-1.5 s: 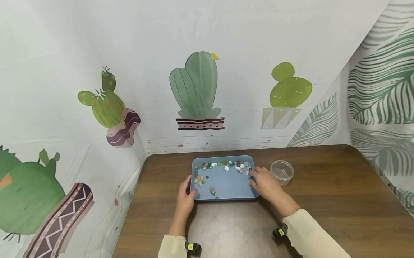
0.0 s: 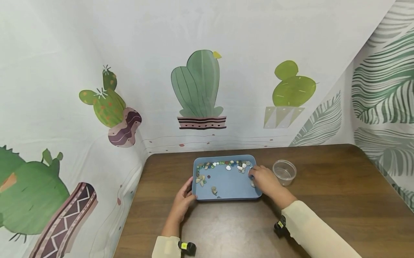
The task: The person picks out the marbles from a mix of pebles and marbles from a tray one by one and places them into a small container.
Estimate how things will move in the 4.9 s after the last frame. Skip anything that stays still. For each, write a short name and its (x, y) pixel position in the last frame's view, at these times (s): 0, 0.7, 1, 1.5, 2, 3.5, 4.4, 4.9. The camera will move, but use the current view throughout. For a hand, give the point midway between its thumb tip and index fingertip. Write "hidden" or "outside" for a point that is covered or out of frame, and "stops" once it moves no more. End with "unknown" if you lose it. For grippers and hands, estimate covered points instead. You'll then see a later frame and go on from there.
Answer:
blue glass marble: (251, 177) (253, 174) (263, 170) (278, 169) (284, 170) hidden (276, 170) (276, 170)
right hand: (254, 178) (255, 174) (264, 170) (280, 169) (287, 171) (276, 171) (254, 178) (246, 181)

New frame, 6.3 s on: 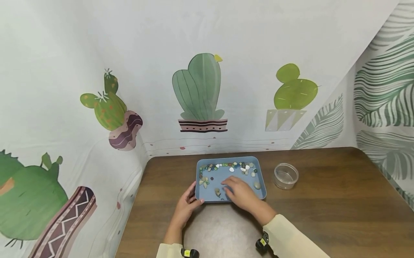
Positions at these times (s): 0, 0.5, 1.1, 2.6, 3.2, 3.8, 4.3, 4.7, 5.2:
clear glass marble: hidden hidden (210, 184) (210, 185) (211, 184) (215, 181) (220, 178) (228, 175) (240, 170)
right hand: (224, 187) (216, 186) (210, 185) (211, 187) (211, 185) (215, 182) (220, 179) (228, 176) (241, 171)

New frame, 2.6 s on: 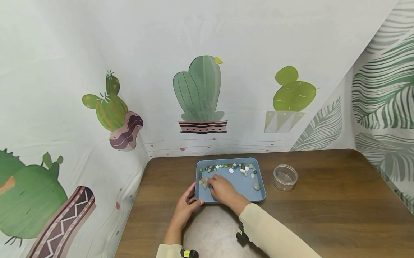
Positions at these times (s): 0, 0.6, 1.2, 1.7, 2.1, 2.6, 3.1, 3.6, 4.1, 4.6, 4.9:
clear glass marble: (210, 186) (211, 185) (215, 181) (220, 178) (227, 176) (240, 171) (251, 169) (263, 169) (274, 170) (284, 172) (286, 174)
right hand: (211, 188) (211, 186) (215, 183) (220, 180) (227, 177) (240, 172) (253, 170) (266, 170) (277, 171) (287, 173) (288, 174)

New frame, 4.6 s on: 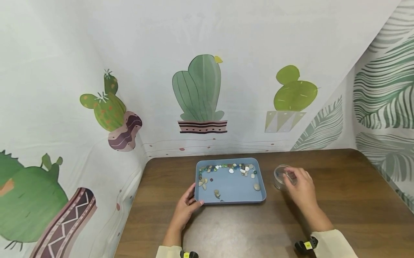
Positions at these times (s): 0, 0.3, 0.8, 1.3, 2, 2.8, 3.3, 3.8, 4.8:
right hand: (288, 173) (289, 174) (289, 176) (289, 175) (287, 176) (279, 178) (269, 181) (259, 184) (240, 188)

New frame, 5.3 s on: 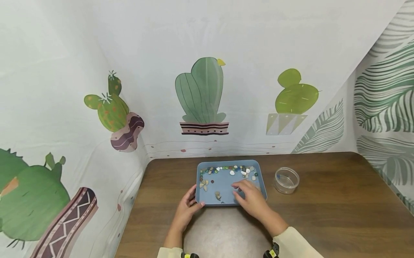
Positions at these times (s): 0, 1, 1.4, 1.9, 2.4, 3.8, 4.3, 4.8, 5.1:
right hand: (234, 191) (215, 191) (211, 190) (205, 187) (203, 184) (202, 180) stops

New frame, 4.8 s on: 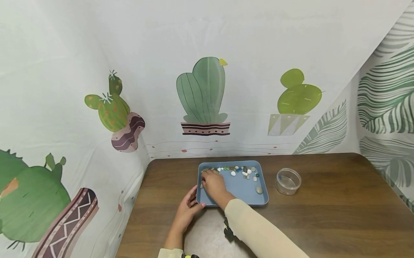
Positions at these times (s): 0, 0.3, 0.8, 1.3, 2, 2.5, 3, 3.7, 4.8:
greenish glass marble: (202, 178) (203, 178) (204, 179) (206, 178) (210, 178) (217, 180) (225, 183) (245, 183) (277, 180)
right hand: (203, 181) (203, 181) (204, 180) (206, 179) (211, 179) (217, 182) (225, 184) (246, 184) (279, 181)

